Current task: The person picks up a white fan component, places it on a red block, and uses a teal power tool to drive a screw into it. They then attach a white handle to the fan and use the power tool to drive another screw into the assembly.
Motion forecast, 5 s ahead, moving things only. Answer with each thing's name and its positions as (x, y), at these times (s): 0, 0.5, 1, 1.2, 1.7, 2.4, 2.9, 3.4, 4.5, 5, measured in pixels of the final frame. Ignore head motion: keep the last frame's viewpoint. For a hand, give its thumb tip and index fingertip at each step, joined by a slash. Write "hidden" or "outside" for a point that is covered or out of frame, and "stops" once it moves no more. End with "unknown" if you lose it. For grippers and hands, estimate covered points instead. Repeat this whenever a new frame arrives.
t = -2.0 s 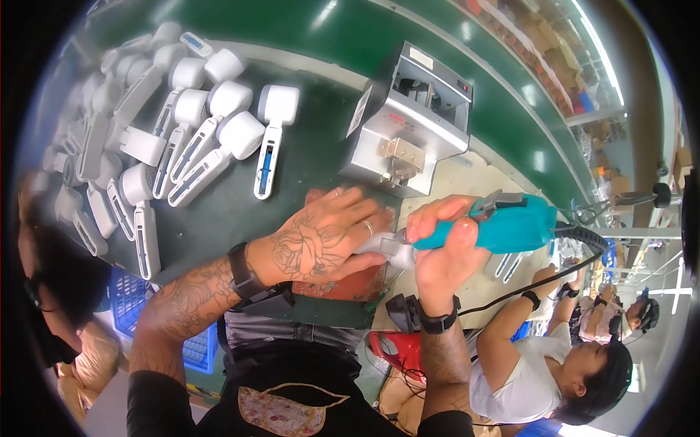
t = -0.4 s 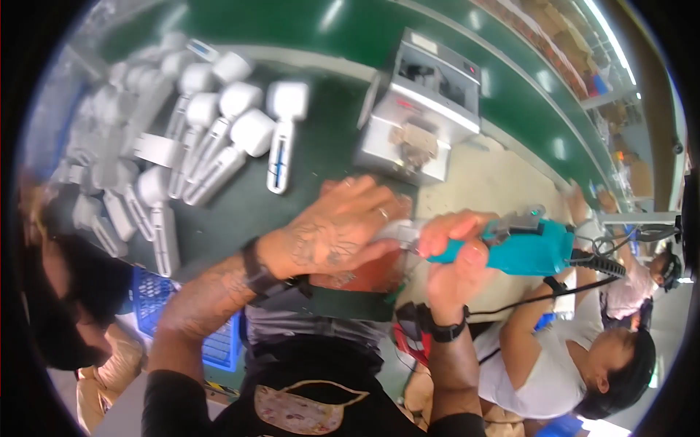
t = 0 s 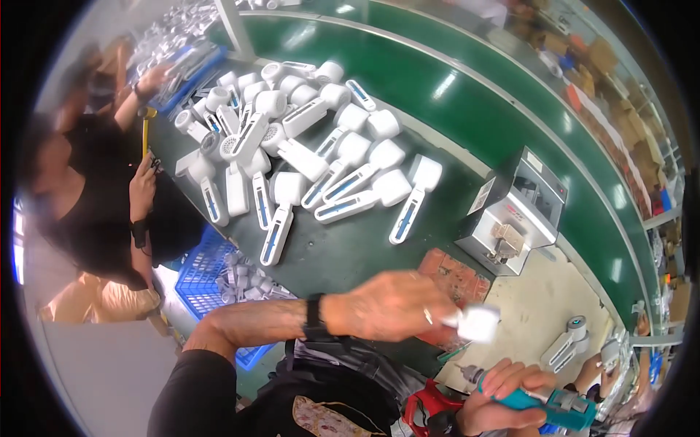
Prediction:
teal electric screwdriver: (541, 402) (527, 407) (529, 424) outside (537, 422) (580, 248) (588, 263) (561, 244) (561, 294) (573, 248)
white handheld fan: (457, 321) (288, 129) (294, 131) stops
white handheld fan: (564, 341) (564, 341) (564, 341) (564, 341) (537, 331) (478, 303) stops
left hand: (429, 317)/(443, 306) (296, 142)/(298, 124) (539, 319)/(545, 299) (563, 348)/(564, 327) (525, 335)/(535, 321) (461, 313)/(476, 289) stops
right hand: (543, 419)/(527, 378) (516, 426)/(503, 385) (505, 433)/(501, 394) outside/(498, 406) (517, 427)/(513, 389) (568, 238)/(550, 221) (570, 242)/(552, 228) (538, 231)/(528, 226) (543, 286)/(529, 275) (551, 228)/(540, 222)

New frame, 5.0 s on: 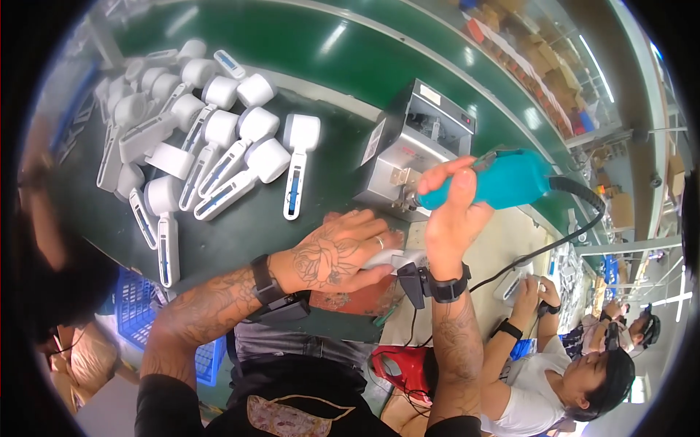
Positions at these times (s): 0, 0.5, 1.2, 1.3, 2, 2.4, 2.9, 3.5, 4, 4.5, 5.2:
teal electric screwdriver: (492, 184) (501, 275) (476, 273) (479, 283) (473, 339) (478, 342) (494, 359) (496, 381) (505, 333) (506, 283) (503, 280)
white handheld fan: (396, 260) (393, 258) (385, 263) (387, 267) (130, 170) (80, 187) (92, 193) stops
white handheld fan: hidden hidden (489, 254) (489, 254) (489, 254) (489, 254) (489, 254) (483, 246) (418, 269) (394, 271) (392, 271)
left hand: (380, 269)/(394, 242) (378, 268)/(391, 239) (374, 275)/(400, 245) (375, 279)/(401, 251) (139, 196)/(125, 181) (85, 201)/(76, 199) (105, 166)/(90, 145) (484, 263)/(473, 243) (399, 276)/(408, 260) (387, 280)/(394, 258) (386, 281)/(386, 261)
right hand: (460, 166)/(446, 160) (485, 279)/(460, 240) (451, 269)/(439, 255) (462, 284)/(446, 266) (474, 360)/(460, 317) (453, 339)/(447, 317) (466, 373)/(458, 330) (473, 393)/(466, 351) (500, 350)/(471, 309) (501, 299)/(461, 243) (497, 295)/(455, 241)

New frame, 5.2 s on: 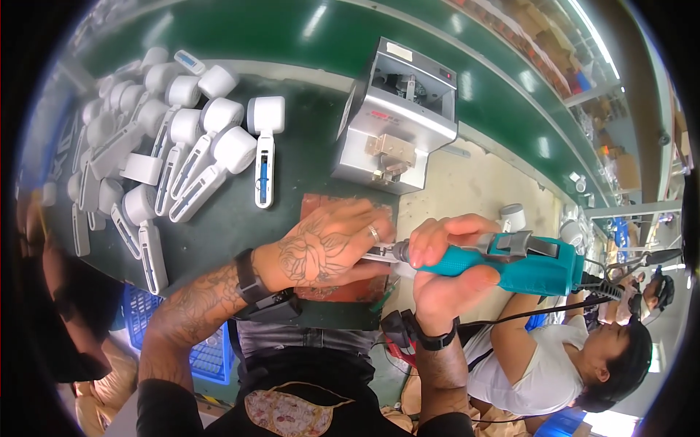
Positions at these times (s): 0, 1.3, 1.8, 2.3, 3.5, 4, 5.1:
teal electric screwdriver: (509, 262) (489, 131) (502, 230) (505, 220) (487, 156) (496, 245) (456, 343)
white handheld fan: (383, 253) (384, 235) (383, 244) (382, 237) (380, 237) (385, 236) (103, 180)
left hand: (379, 265)/(376, 243) (372, 251)/(381, 218) (373, 251)/(386, 219) (370, 251)/(376, 223) (364, 243)/(377, 216) (365, 248)/(379, 218) (117, 202)/(115, 187)
right hand: (501, 282)/(450, 216) (456, 114)/(433, 111) (477, 228)/(450, 197) (482, 222)/(450, 185) (449, 142)/(432, 144) (457, 245)/(441, 214) (464, 355)/(447, 320)

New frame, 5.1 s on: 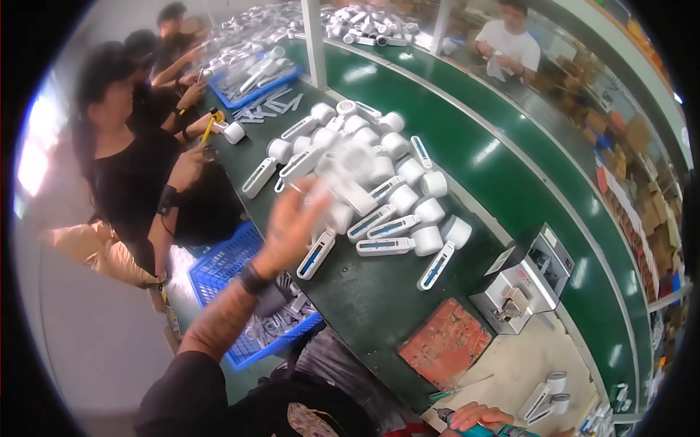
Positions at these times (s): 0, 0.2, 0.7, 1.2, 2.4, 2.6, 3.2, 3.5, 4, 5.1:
teal electric screwdriver: (487, 429) (504, 433) outside outside (536, 404) (550, 398) (550, 369) (550, 370) (546, 432) (547, 357)
white handheld fan: (328, 180) (232, 133) (242, 150) stops
white handheld fan: (544, 393) (544, 393) (544, 393) (542, 389) (487, 361) (479, 361) (473, 360) stops
left hand: (327, 203)/(326, 191) (244, 154)/(238, 141) (496, 316)/(489, 302) (533, 406)/(533, 384) (469, 365)/(482, 351) (463, 367)/(477, 352) (458, 368)/(475, 351) (459, 369)/(476, 353) (459, 361)/(479, 343) (460, 360)/(476, 345)
right hand: outside/(489, 413) (483, 430)/(483, 411) outside/(501, 410) outside (520, 411)/(522, 383) (538, 410)/(535, 380) (539, 384)/(532, 349) (534, 375)/(530, 344) (532, 436)/(537, 403) unknown

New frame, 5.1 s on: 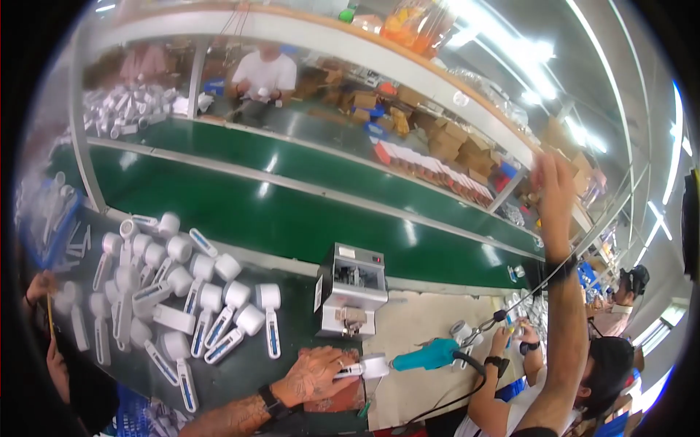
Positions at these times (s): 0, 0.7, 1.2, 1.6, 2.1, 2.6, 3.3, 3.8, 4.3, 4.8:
white handheld fan: (359, 369) (357, 369) (359, 372) (358, 371) (358, 371) (356, 372) (358, 372) (359, 370) (349, 380) (337, 393)
black smartphone: hidden (491, 75) (507, 72) (510, 74) (512, 77) (506, 73) hidden hidden hidden hidden
left hand: (352, 379)/(353, 361) (356, 381)/(356, 368) (354, 381)/(353, 367) (354, 380)/(353, 367) (354, 380)/(353, 367) (353, 382)/(350, 370) (349, 379)/(350, 366) (352, 380)/(357, 361) (346, 391)/(343, 375) (331, 407)/(337, 398)
right hand: (548, 169)/(537, 173) (492, 92)/(509, 72) (496, 92)/(531, 66) (497, 92)/(533, 69) (499, 93)/(537, 73) (495, 91)/(532, 69) (509, 80)/(514, 80) (419, 426)/(421, 413) (398, 358)/(411, 342) (343, 413)/(351, 391)

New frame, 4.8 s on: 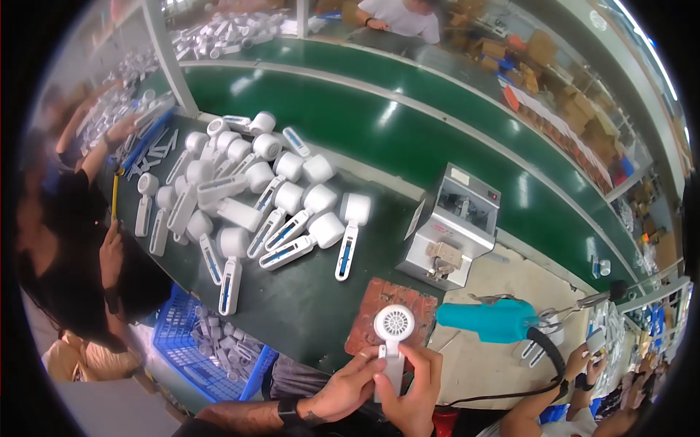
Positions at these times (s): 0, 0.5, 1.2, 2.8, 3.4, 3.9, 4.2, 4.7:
white handheld fan: (393, 344) (397, 337) (402, 350) (409, 352) (409, 353) (409, 353) (399, 353) (390, 347)
white fan handle cover: (389, 377) (406, 367) (427, 399) (416, 397) (421, 394) (422, 393) (411, 392) (429, 371)
left hand: (378, 358)/(391, 349) (383, 343)/(409, 342) (387, 352)/(418, 355) (390, 358)/(418, 359) (395, 364)/(416, 367) (392, 364)/(413, 368) (400, 379)/(411, 366) (392, 368)/(405, 357)
right hand: (387, 370)/(409, 348) (393, 372)/(414, 348) (414, 381)/(423, 371) (414, 375)/(413, 367) (416, 376)/(417, 369) (416, 376)/(419, 369) (407, 383)/(411, 370) (414, 364)/(420, 356)

